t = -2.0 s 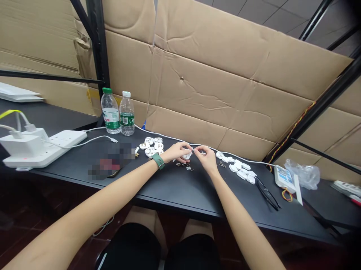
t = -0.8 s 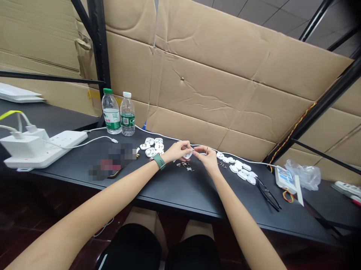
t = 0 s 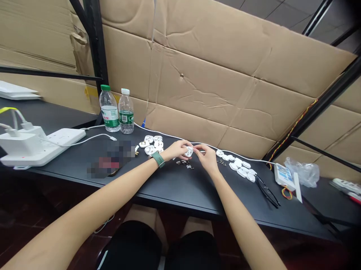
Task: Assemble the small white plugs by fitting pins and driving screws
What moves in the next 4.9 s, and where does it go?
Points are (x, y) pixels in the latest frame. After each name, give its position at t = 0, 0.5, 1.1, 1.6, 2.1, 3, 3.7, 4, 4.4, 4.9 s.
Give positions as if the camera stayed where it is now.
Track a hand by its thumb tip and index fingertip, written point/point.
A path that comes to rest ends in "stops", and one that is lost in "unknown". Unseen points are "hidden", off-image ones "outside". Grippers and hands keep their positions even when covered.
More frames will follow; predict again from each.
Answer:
small screwdriver with red and purple handle: hidden (197, 151) (198, 152) (198, 152) (198, 151) (198, 152) (204, 146) (201, 143) (206, 143) (203, 146)
right hand: (194, 149)/(193, 149) (193, 150)/(192, 151) (193, 150)/(192, 151) (193, 150)/(192, 151) (193, 150)/(193, 150) (193, 150)/(193, 151) (201, 149)/(201, 143) (205, 145)/(203, 141) (206, 143)/(204, 140) (208, 142)/(206, 144)

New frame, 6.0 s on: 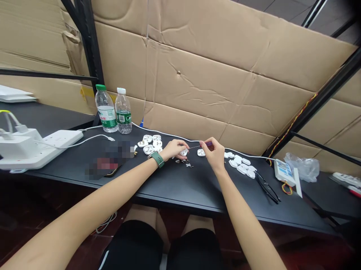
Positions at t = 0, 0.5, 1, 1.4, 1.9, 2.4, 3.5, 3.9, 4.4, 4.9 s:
small white plug body: (184, 152) (183, 151) (183, 151) (183, 150) (183, 149) (183, 146) (182, 143) (181, 142) (183, 146) (186, 151)
small screwdriver with red and purple handle: (202, 146) (199, 148) (198, 146) (199, 146) (201, 143) (201, 142) (195, 146) (194, 146) (199, 145) (196, 147)
left hand: (187, 149)/(189, 149) (186, 148)/(189, 149) (188, 145)/(188, 146) (189, 144)/(187, 146) (190, 143)/(187, 144) (189, 141)/(188, 141) (188, 137)/(185, 138) (187, 137)/(185, 138) (190, 141)/(188, 143) (195, 147)/(192, 148)
right hand: (201, 142)/(204, 147) (198, 145)/(200, 149) (199, 144)/(199, 147) (201, 143)/(201, 147) (203, 141)/(202, 146) (201, 144)/(201, 144) (195, 148)/(194, 150) (195, 148)/(194, 151) (195, 148)/(196, 147) (193, 148)/(192, 149)

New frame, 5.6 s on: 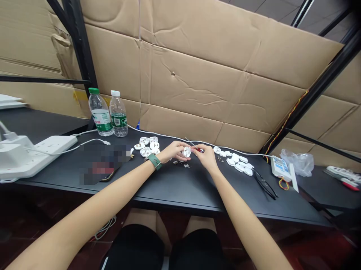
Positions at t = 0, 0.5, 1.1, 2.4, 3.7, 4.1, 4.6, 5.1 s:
small screwdriver with red and purple handle: (194, 146) (194, 149) (194, 150) (194, 152) (196, 149) (207, 149) (201, 143) (199, 144)
right hand: (192, 149)/(190, 149) (191, 149)/(191, 151) (189, 150)/(189, 152) (189, 152)/(189, 153) (190, 151)/(194, 148) (198, 153)/(205, 148) (203, 140)/(204, 140) (202, 141)/(201, 142)

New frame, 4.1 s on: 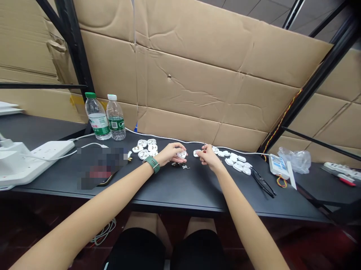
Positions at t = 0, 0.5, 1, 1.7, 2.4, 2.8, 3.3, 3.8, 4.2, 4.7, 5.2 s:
small white plug body: (182, 154) (181, 155) (180, 155) (180, 155) (175, 150) (175, 148) stops
small screwdriver with red and purple handle: (204, 149) (198, 144) (196, 145) (196, 146) (194, 148) (193, 148) (192, 149) (191, 150) (191, 150) (190, 151) (190, 153)
left hand: (188, 151)/(185, 150) (187, 151)/(184, 150) (186, 152)/(184, 151) (184, 151)/(184, 151) (179, 148)/(181, 149) (178, 146)/(180, 147) (177, 145)/(180, 146) (177, 146)/(180, 147) stops
right hand: (196, 154)/(203, 149) (200, 141)/(201, 141) (199, 142)/(198, 143) (197, 144)/(197, 145) (195, 147)/(196, 150) (194, 149)/(194, 146) (192, 150)/(193, 151) (192, 149)/(191, 155) (191, 152)/(191, 151) (191, 151)/(189, 154) (191, 150)/(187, 156)

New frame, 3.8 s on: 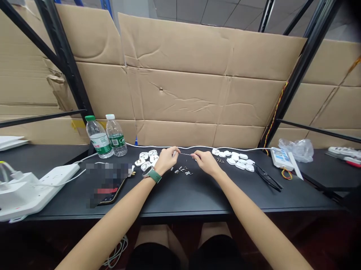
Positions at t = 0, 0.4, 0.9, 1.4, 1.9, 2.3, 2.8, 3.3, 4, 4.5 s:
small screwdriver with red and purple handle: (192, 155) (192, 156) (191, 156) (191, 158) (190, 158) (193, 163) stops
right hand: (192, 154)/(193, 160) (192, 157)/(192, 156) (192, 157)/(190, 159) (191, 155)/(189, 162) (190, 159)/(189, 163) (194, 160)/(191, 159) (192, 166)/(193, 158) stops

